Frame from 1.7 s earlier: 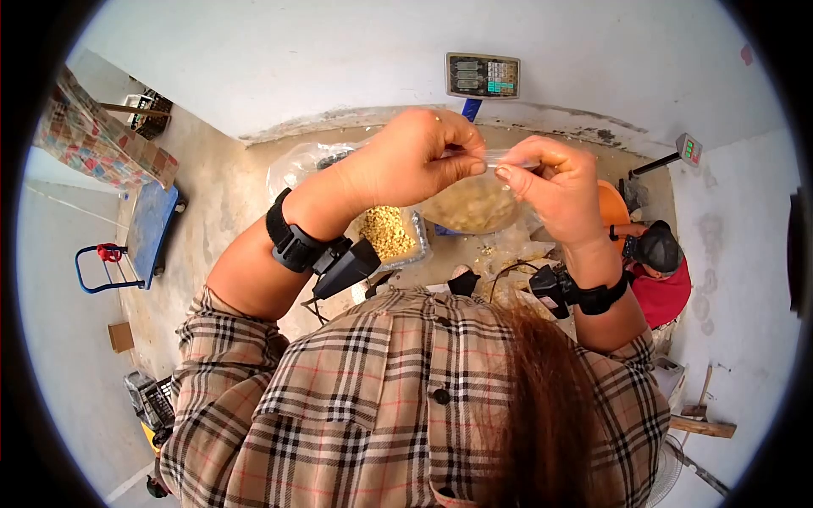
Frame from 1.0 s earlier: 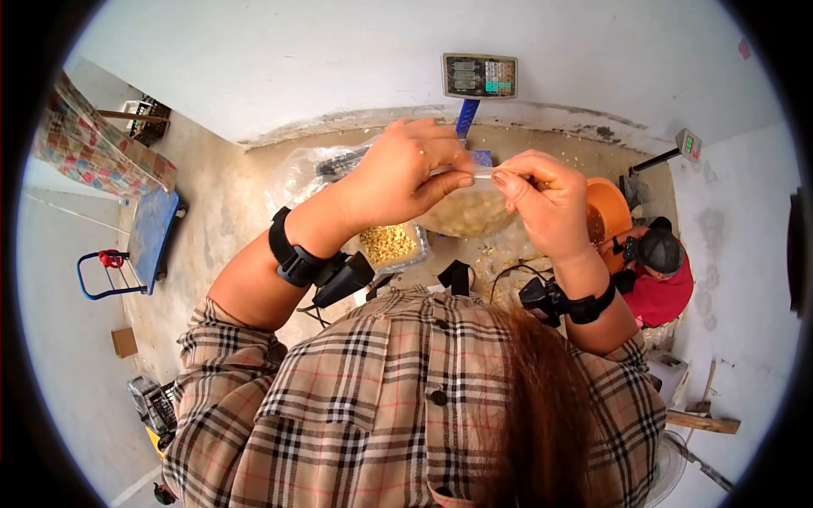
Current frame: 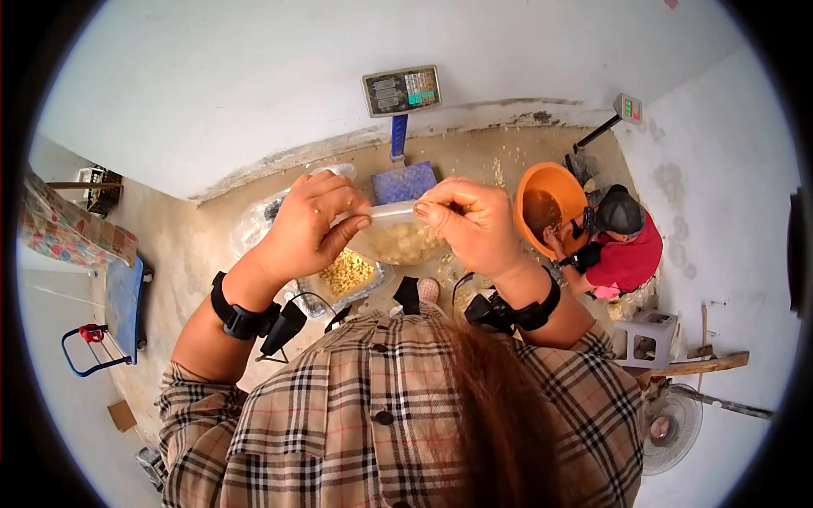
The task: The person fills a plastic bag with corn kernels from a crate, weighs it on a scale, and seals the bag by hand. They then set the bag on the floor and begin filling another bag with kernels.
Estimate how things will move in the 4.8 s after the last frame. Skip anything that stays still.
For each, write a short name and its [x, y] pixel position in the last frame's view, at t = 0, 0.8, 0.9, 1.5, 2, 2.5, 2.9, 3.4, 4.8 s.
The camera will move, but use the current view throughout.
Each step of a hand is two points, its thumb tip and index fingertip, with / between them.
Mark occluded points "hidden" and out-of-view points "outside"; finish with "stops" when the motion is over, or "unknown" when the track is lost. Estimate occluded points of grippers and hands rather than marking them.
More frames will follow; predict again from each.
clear plastic bag filled with corn kernels: [400, 236] [418, 218] [420, 212] [415, 232] [404, 228] [396, 234] [393, 226] [392, 224] [407, 225]
left hand: [360, 220]/[359, 212] [302, 215]/[299, 213] [290, 215]/[289, 208] [412, 218]/[404, 212] [375, 218]/[369, 214] [360, 215]/[358, 211] [353, 216]/[346, 210] [336, 213]/[324, 203] [332, 209]/[333, 205]
right hand: [422, 209]/[423, 208] [474, 186]/[471, 187] [479, 181]/[478, 181] [430, 207]/[431, 206] [421, 209]/[427, 210] [419, 218]/[422, 213] [421, 214]/[427, 213] [426, 209]/[429, 208] [446, 210]/[449, 210]

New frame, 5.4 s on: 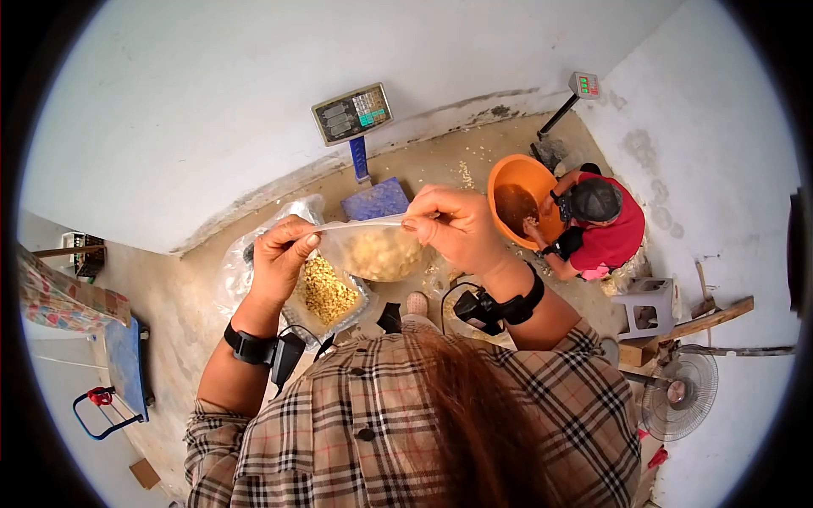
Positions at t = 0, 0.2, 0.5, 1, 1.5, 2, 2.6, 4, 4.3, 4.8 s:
clear plastic bag filled with corn kernels: [373, 249] [368, 245] [338, 270] [343, 270] [362, 275] [388, 254] [473, 331] stops
left hand: [316, 238]/[318, 238] [329, 241]/[326, 241] [337, 254]/[332, 255] [338, 265]/[334, 262] [353, 254]/[350, 251] [407, 251]/[407, 248] [387, 275]/[388, 266] [347, 313]/[345, 309] [311, 329]/[308, 327] [284, 340]/[284, 338]
right hand: [408, 224]/[413, 225] [423, 219]/[421, 210] [362, 250]/[357, 234] [380, 256]/[383, 250] [450, 233]/[455, 232] [434, 260]/[433, 245] [483, 327]/[482, 332] [466, 369]/[467, 371] [484, 360]/[485, 361] [490, 341]/[492, 341]

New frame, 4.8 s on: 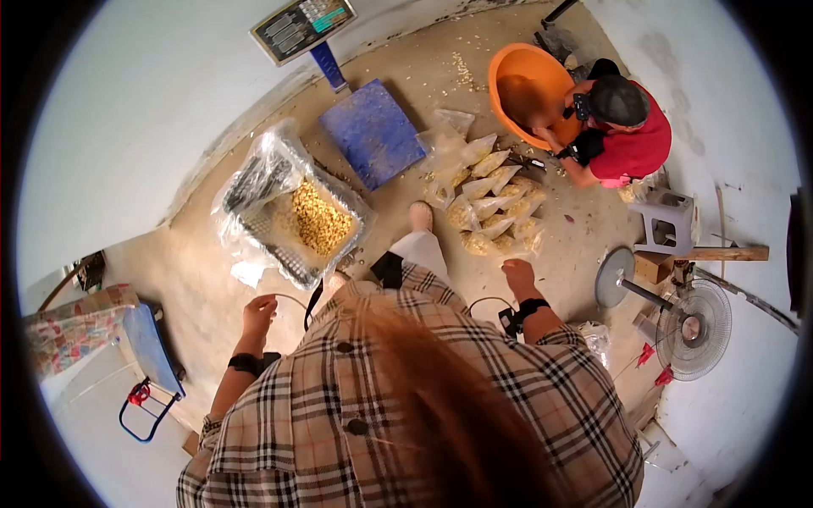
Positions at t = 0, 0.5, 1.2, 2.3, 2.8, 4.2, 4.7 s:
left hand: [274, 302]/[274, 298] [263, 317]/[264, 311] [290, 356]/[290, 354] [300, 353]/[300, 346] [314, 354]/[314, 345] [368, 377]/[371, 370] [318, 259]/[315, 252]
right hand: [502, 267]/[504, 265] [509, 247]/[510, 247] [498, 247]/[507, 245] [477, 290]/[479, 282] [469, 296]/[463, 291] [483, 283]/[484, 281] [340, 199]/[338, 198]

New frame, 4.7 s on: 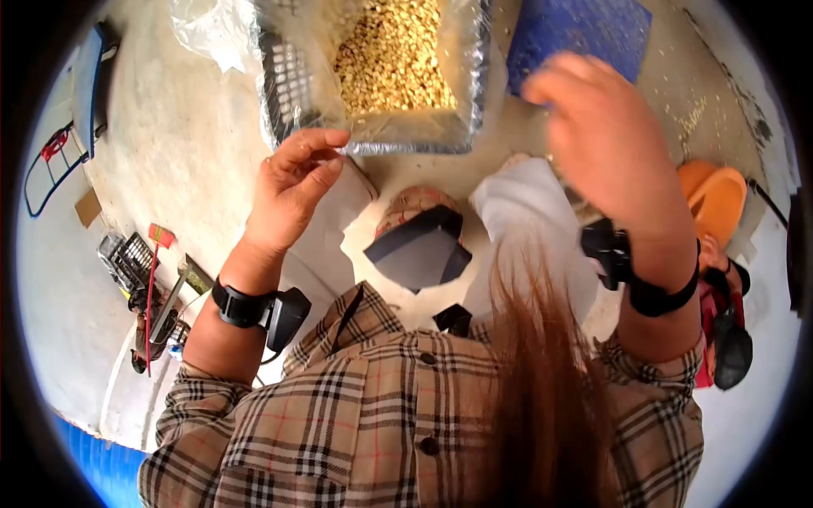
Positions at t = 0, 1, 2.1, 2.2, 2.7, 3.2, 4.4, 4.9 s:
empty clear plastic bag: hidden hidden [640, 168] [640, 168] [678, 170] [630, 79] [427, 12] [564, 45]
left hand: [336, 169]/[344, 143] [356, 102]/[357, 80] [354, 112]/[355, 94] [355, 114]/[357, 94] [335, 99]/[335, 76] [331, 150]/[333, 129] [442, 107]/[390, 1] [500, 36]/outside
right hand: [551, 128]/[549, 119] [406, 210]/[403, 191] [626, 196]/[628, 184] [633, 189]/[633, 184] [703, 168]/[707, 171] [648, 99]/[651, 96] [467, 81]/[466, 64] [650, 108]/[657, 93]

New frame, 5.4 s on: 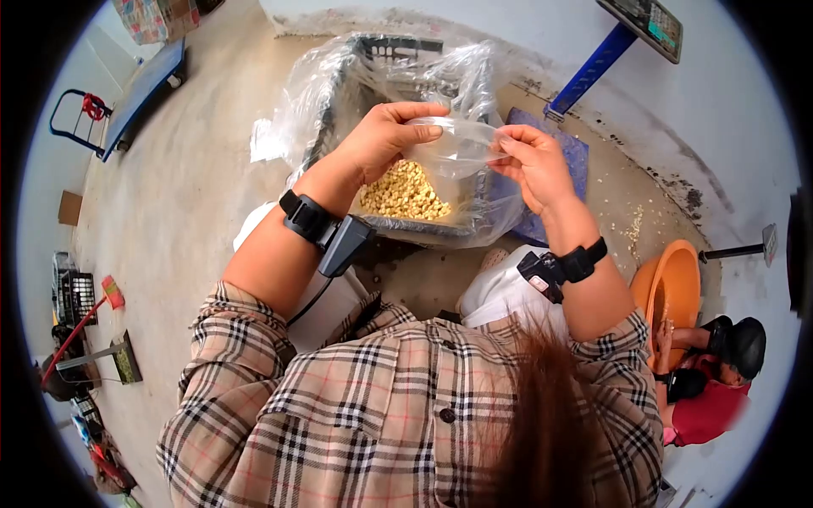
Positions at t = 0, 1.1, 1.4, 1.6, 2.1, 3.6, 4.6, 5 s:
empty clear plastic bag: [455, 145] [446, 132] [436, 142] [434, 150] [448, 155] [444, 163] [434, 161] [436, 158]
left hand: [437, 125]/[448, 113] [402, 132]/[414, 131] [398, 131]/[408, 135] [406, 142]/[415, 140] [437, 157]/[446, 131] [439, 175]/[428, 155] [408, 169]/[429, 138] [402, 166]/[426, 136]
right hand: [503, 137]/[496, 131] [488, 128]/[481, 117] [475, 134]/[465, 128] [464, 138]/[457, 135] [471, 140]/[465, 144] [453, 166]/[457, 156] [455, 172]/[438, 163] [471, 165]/[457, 151]

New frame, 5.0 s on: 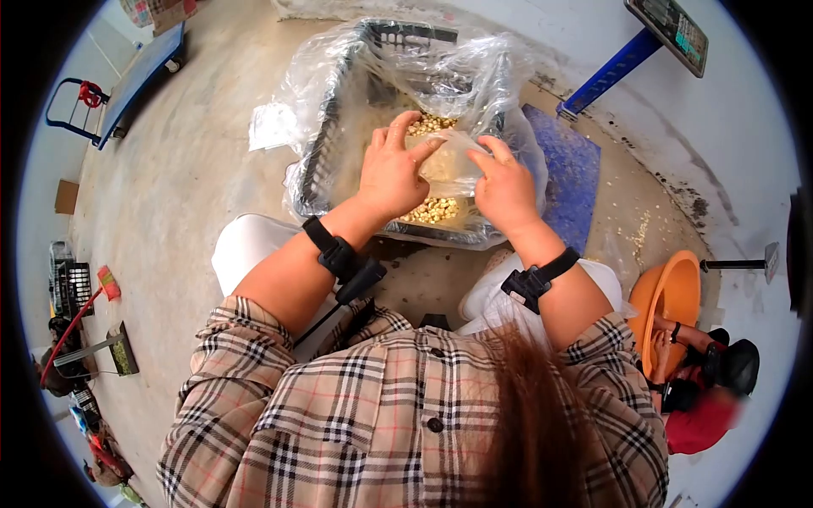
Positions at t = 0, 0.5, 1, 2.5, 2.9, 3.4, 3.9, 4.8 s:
empty clear plastic bag: [450, 165] [448, 153] [446, 154] [564, 179] [561, 182] [561, 182] hidden hidden
left hand: [412, 171]/[440, 141] [421, 164]/[451, 144] [421, 161]/[434, 140] [404, 178]/[412, 152] [405, 178]/[412, 150] [333, 118]/[335, 97] [277, 114]/[290, 97] [288, 102]/[298, 88]
right hand: [487, 175]/[473, 159] [470, 172]/[469, 158] [465, 183]/[473, 169] [560, 203]/[563, 191] [586, 189]/[584, 182] [406, 161]/[404, 139] [413, 147]/[426, 130] [374, 194]/[384, 203]

